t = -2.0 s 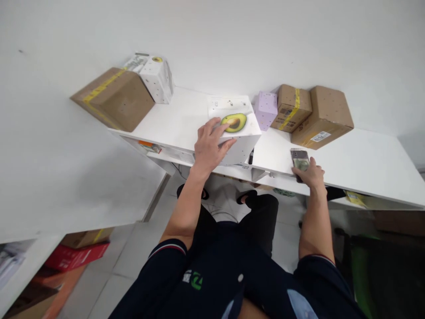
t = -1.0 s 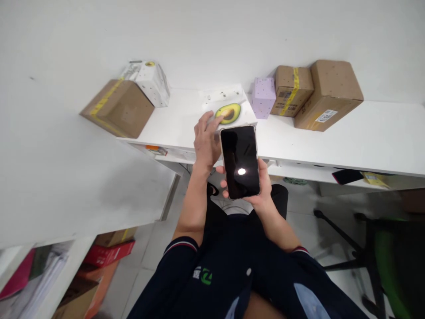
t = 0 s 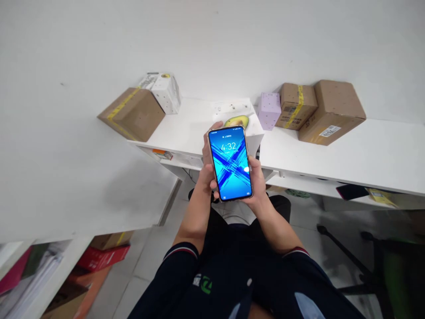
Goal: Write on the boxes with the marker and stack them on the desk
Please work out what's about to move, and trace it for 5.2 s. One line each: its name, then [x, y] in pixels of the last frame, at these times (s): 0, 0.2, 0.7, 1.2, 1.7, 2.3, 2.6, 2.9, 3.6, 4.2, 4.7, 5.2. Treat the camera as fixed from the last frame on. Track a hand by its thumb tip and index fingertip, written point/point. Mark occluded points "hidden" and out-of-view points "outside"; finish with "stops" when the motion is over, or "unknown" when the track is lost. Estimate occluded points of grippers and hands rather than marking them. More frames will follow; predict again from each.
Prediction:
large white avocado Super Meal box: hidden hidden hidden hidden [211, 127] [197, 138] [201, 137] [178, 132] [155, 119] stops
smartphone: [230, 163] [230, 163] [232, 161] [243, 161] [324, 151] [319, 158] [322, 165] stops
small purple box: [269, 110] [269, 110] [269, 110] [269, 110] [269, 110] [269, 110] [269, 110] [269, 110] [269, 110] [271, 103] [234, 135] [233, 137]
right hand: [247, 153]/[216, 160] [246, 151]/[216, 159] [247, 152]/[218, 157] [262, 155]/[232, 154] [318, 160]/[324, 157] [309, 161]/[325, 158] [233, 153]/[238, 139] [204, 139]/[209, 126] [273, 150]/[274, 149] [283, 154]/[280, 153] [282, 156]/[280, 153] [279, 156]/[277, 153]

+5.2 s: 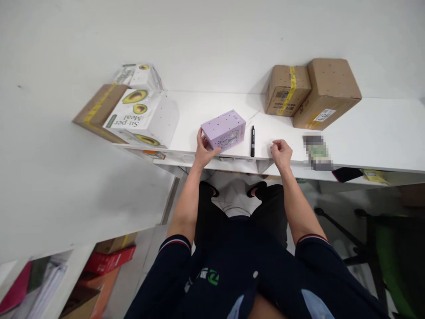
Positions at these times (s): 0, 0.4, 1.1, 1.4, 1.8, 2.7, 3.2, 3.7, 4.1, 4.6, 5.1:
small purple box: [224, 131] [225, 134] [218, 130] [216, 129] [219, 136] [220, 135] [215, 136] [214, 136] [214, 136] [215, 135] [219, 133]
black marker: [252, 141] [252, 141] [252, 140] [253, 141] [253, 142] [276, 129] [228, 117] [230, 113] [229, 114] [231, 114] [253, 138]
right hand: [274, 146]/[272, 143] [258, 147]/[249, 139] [257, 147]/[249, 140] [256, 145]/[250, 141] [256, 145]/[249, 142] [266, 123]/[270, 122] [213, 115]/[217, 119] [216, 116]/[222, 124] [215, 117]/[222, 124] [216, 115]/[222, 123] [254, 134]/[247, 127]

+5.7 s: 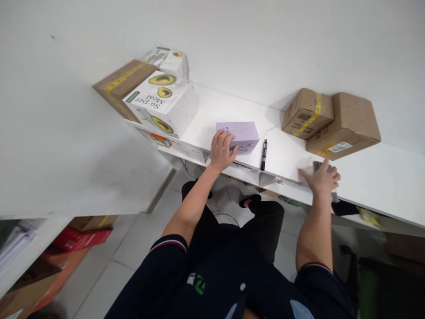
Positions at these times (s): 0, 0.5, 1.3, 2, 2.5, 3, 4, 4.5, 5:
smartphone: [324, 178] [319, 180] [248, 181] [241, 178] [236, 177] [236, 176] [334, 170] [332, 175] [336, 183]
small purple box: [238, 137] [238, 137] [238, 136] [239, 134] [239, 135] [238, 136] [238, 138] [233, 129] [217, 90]
left hand: [237, 146]/[234, 136] [235, 147]/[233, 139] [238, 148]/[232, 140] [235, 147]/[233, 140] [237, 149]/[232, 140] [235, 146]/[231, 139] [232, 148]/[225, 130] [229, 138]/[218, 115] [228, 98]/[224, 87]
right hand: [300, 169]/[326, 160] [307, 181]/[332, 174] [259, 175]/[238, 173] [253, 170]/[226, 172] [250, 169]/[223, 169] [248, 170]/[223, 172] [327, 175]/[333, 173] [318, 173]/[330, 173] [288, 163]/[288, 162]

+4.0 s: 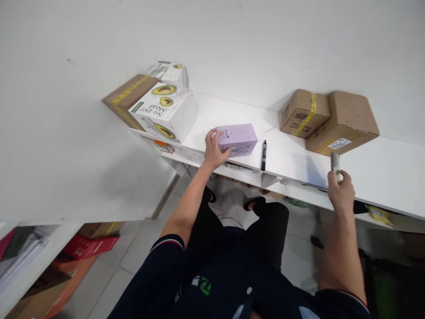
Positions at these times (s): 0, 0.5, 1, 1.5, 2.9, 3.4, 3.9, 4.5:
smartphone: [335, 167] [335, 172] [339, 179] stops
small purple box: [236, 139] [232, 131] [215, 96] [194, 87] stops
small cardboard box with yellow tape: [305, 113] [305, 113] [305, 113] [305, 113] [238, 126] [237, 132] [235, 138] [239, 139]
left hand: [232, 149]/[223, 133] [228, 140]/[217, 119] [226, 103]/[222, 93] [255, 99]/[249, 95] [225, 112]/[222, 115] [216, 114]/[215, 119] [227, 147]/[219, 135] [229, 148]/[226, 136]
right hand: [328, 171]/[335, 170] [320, 170]/[332, 170] [288, 161]/[288, 160] [289, 161]/[288, 161] [291, 162]/[289, 163] [273, 150]/[274, 144] [251, 143]/[255, 132] [266, 147]/[270, 142]

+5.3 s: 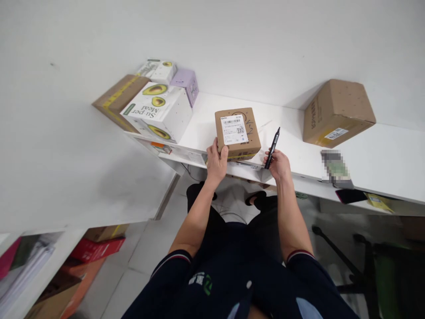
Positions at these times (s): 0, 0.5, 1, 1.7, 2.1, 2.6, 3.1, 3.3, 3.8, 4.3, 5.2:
black marker: [272, 148] [276, 142] [283, 139] [274, 157] [294, 149] [285, 125] [284, 125] [282, 125] [282, 125] [312, 134] [268, 161]
small cardboard box with yellow tape: [237, 134] [245, 125] [250, 136] [249, 138] [251, 137] [249, 136] [248, 137] [247, 136] [248, 137] [252, 137] [252, 137]
left hand: [225, 147]/[218, 136] [235, 158]/[226, 144] [221, 138]/[225, 136] [239, 165]/[227, 149] [250, 154]/[247, 145] stops
right hand: [271, 151]/[270, 150] [267, 144]/[266, 145] [277, 136]/[271, 144] [265, 159]/[265, 158] [296, 147]/[294, 135] [274, 119]/[265, 123] [265, 125]/[264, 130] [263, 127]/[263, 131] [263, 126]/[264, 131] [302, 128]/[300, 137] [307, 154]/[323, 149]

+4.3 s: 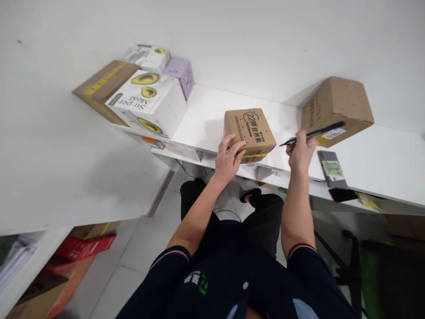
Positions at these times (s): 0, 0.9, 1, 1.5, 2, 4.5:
smartphone: [332, 169] [332, 169] [330, 165] [325, 170] [266, 197] [257, 168]
black marker: [312, 134] [265, 161] stops
right hand: [300, 127]/[298, 136] [303, 154]/[320, 149] [313, 163]/[339, 158] [314, 175]/[335, 169] [281, 196]/[259, 190] [271, 161]/[243, 161]

